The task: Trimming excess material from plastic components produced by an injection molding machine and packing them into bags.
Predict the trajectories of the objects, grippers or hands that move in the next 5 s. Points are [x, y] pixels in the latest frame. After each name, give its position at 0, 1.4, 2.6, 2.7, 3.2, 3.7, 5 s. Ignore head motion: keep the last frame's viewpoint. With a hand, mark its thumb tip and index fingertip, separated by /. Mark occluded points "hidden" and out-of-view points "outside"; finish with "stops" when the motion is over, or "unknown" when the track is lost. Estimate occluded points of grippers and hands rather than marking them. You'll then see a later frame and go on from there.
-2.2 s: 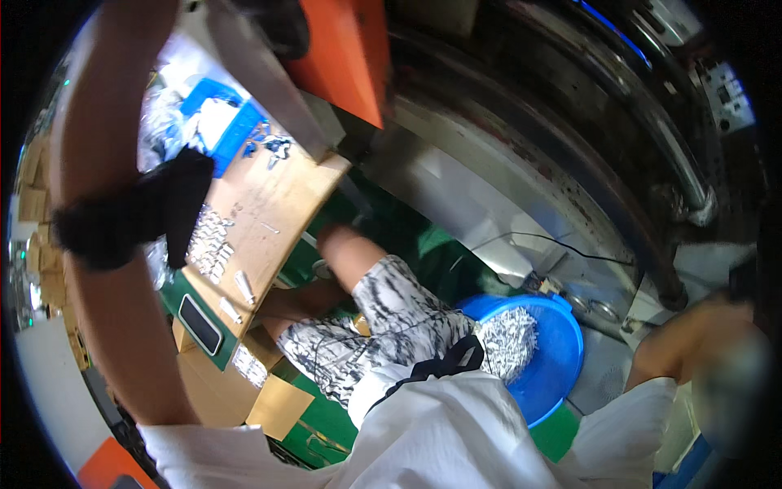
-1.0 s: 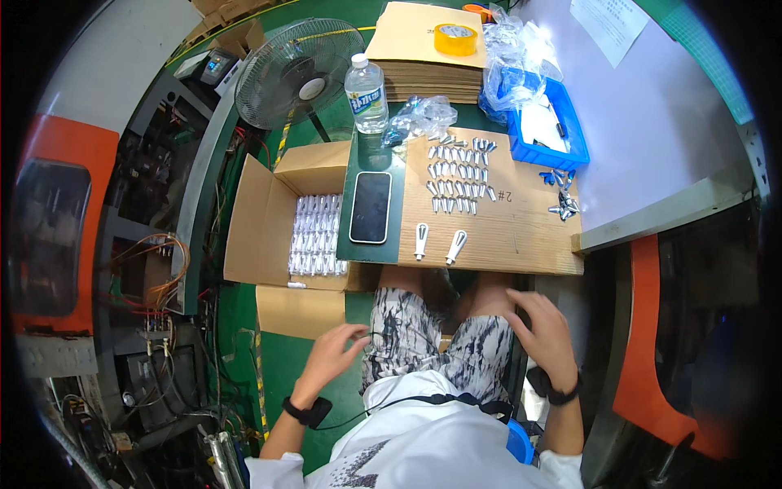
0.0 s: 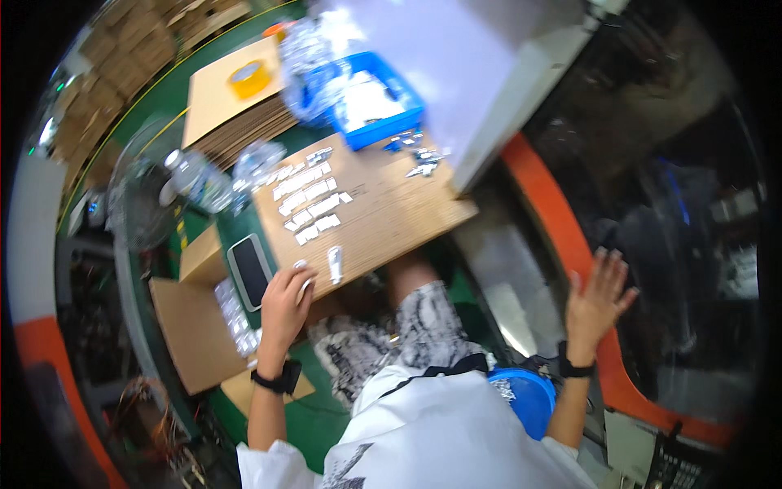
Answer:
white plastic half shell: [302, 278] [349, 341] [390, 375] [389, 378] [388, 378] [399, 380] [398, 381]
thin metal trimming tool: hidden [428, 265] [440, 285] [438, 285] [425, 295] [420, 287] [455, 319]
left hand: [311, 287]/[312, 276] [327, 331]/[352, 310] [379, 345]/[407, 340] [379, 347]/[407, 342] [376, 347]/[405, 340] [374, 350]/[407, 343] [368, 352]/[399, 344]
right hand: [578, 273]/[604, 250] [405, 258]/[391, 248] [437, 268]/[422, 293] [434, 274]/[418, 294] [414, 280]/[406, 302] [407, 288]/[403, 307] [423, 337]/[413, 330]

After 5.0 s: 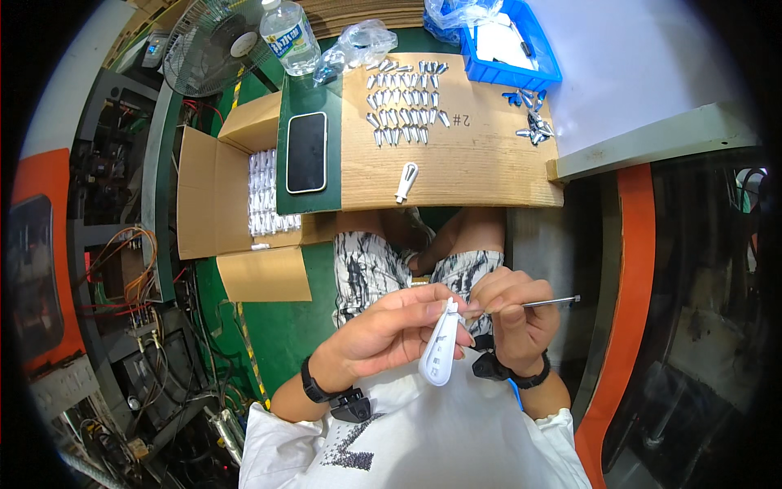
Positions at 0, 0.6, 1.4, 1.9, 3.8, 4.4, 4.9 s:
white plastic half shell: [441, 345] [437, 345] [438, 346] [432, 339] [398, 315] [372, 282] [353, 259]
white plastic half shell: [406, 181] [406, 181] [406, 181] [406, 181] [406, 181] [403, 188] [390, 232]
thin metal trimming tool: [523, 306] [524, 303] [519, 309] [519, 302] hidden hidden [485, 171]
left hand: [431, 300]/[465, 305] [429, 301]/[463, 305] [429, 302]/[462, 306] [423, 295]/[455, 302] [393, 306]/[409, 254] [374, 290]/[377, 270] [360, 268]/[356, 242]
right hand: [507, 314]/[497, 301] [510, 313]/[500, 300] [495, 317]/[491, 302] [508, 310]/[496, 300] [406, 254]/[400, 240] [416, 188]/[405, 180] [397, 240]/[387, 218]

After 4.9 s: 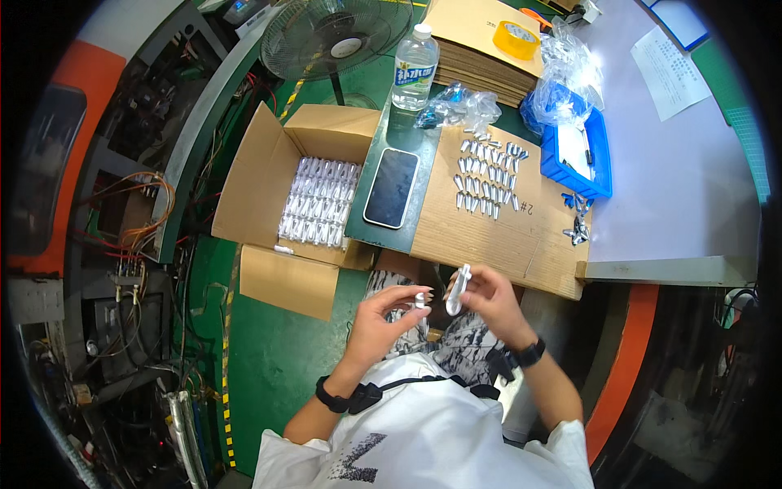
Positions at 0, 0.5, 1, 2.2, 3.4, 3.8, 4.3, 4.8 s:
white plastic half shell: [419, 303] [469, 314] [480, 314] [465, 280] [524, 298] [505, 315] [496, 325] [498, 290]
white plastic half shell: [458, 290] [480, 317] [491, 317] [475, 278] [534, 297] [514, 317] [506, 327] [511, 290]
small clear plastic bag: hidden hidden hidden [573, 160] [537, 277] [522, 313] [507, 325] [513, 335]
left hand: [424, 313]/[426, 289] [468, 326]/[477, 297] [478, 328]/[486, 298] [465, 282]/[470, 272] [521, 290]/[529, 283] [504, 311]/[510, 305] [495, 330]/[501, 319] [486, 272]/[500, 267]
right hand: [459, 297]/[455, 276] [473, 332]/[481, 309] [480, 334]/[488, 312] [568, 176]/[567, 173] [544, 269]/[542, 263] [524, 313]/[527, 295] [511, 321]/[510, 313] [517, 331]/[518, 324]

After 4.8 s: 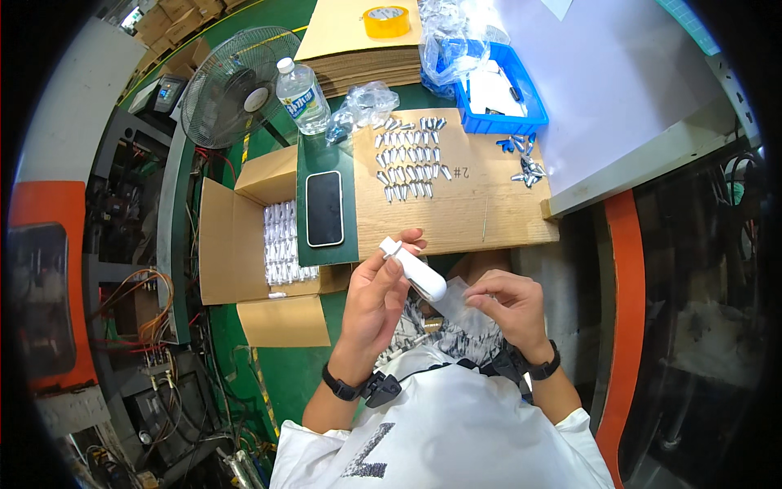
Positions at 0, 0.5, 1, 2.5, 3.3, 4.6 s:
white plastic half shell: [414, 270] [418, 275] [430, 282] [438, 279] [315, 305] [289, 301]
white plastic half shell: [417, 268] [421, 273] [432, 279] [442, 279] [315, 303] [289, 298]
small clear plastic bag: [466, 307] [466, 315] [465, 320] [439, 282] [315, 305] [289, 301]
left hand: [391, 259]/[412, 247] [404, 270]/[410, 242] [418, 276]/[419, 249] [432, 291]/[433, 259] [315, 313]/[310, 302] [289, 310]/[280, 301]
right hand: [470, 301]/[468, 294] [470, 304]/[470, 296] [469, 307]/[469, 299] [444, 302]/[442, 302] [392, 276]/[393, 281] [441, 245]/[440, 249]

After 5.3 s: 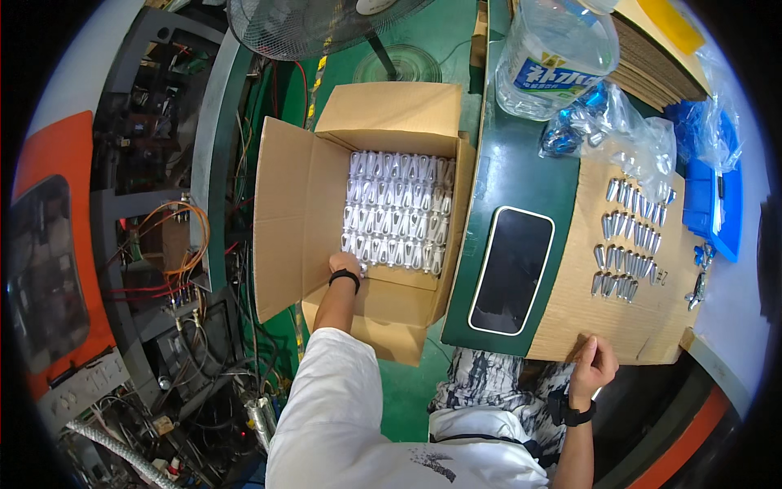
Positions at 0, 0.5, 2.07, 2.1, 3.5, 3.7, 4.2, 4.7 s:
small metal insert with blue film: hidden hidden hidden hidden hidden [691, 293] [686, 256] hidden
left hand: [355, 278]/[349, 268] [349, 251]/[341, 247] [583, 414]/[588, 401] [580, 428]/[589, 413] [584, 422]/[583, 395] [588, 386]/[587, 363] [575, 366]/[573, 352] [550, 388]/[551, 375]
right hand: [593, 337]/[588, 336] [582, 324]/[580, 323] [631, 433]/[617, 428] [649, 427]/[637, 424] [670, 342]/[674, 332] [679, 302]/[682, 292] [666, 264]/[664, 263] [669, 268]/[667, 269]

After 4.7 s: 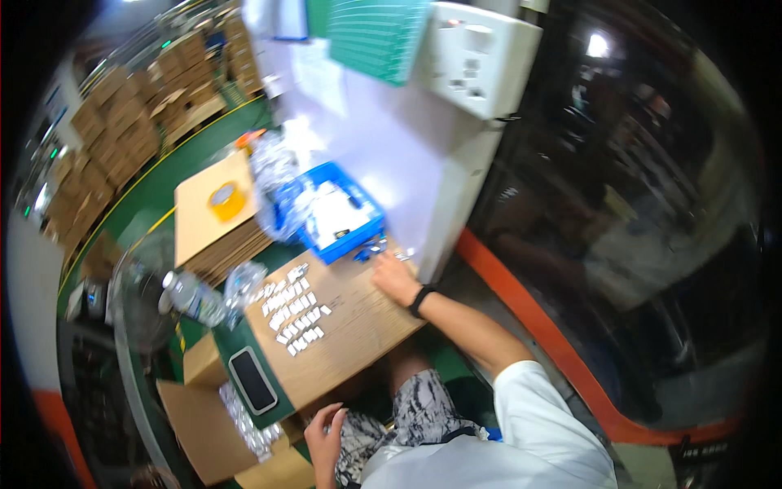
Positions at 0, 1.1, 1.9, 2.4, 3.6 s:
left hand: [340, 414]/[337, 409] [350, 409]/[355, 409] [337, 418]/[343, 427] [357, 420]/[370, 425] [356, 430]/[367, 429]
right hand: [378, 279]/[380, 280] [363, 417]/[362, 411] [358, 419]/[352, 410] [372, 418]/[361, 411] [375, 424]/[358, 422]

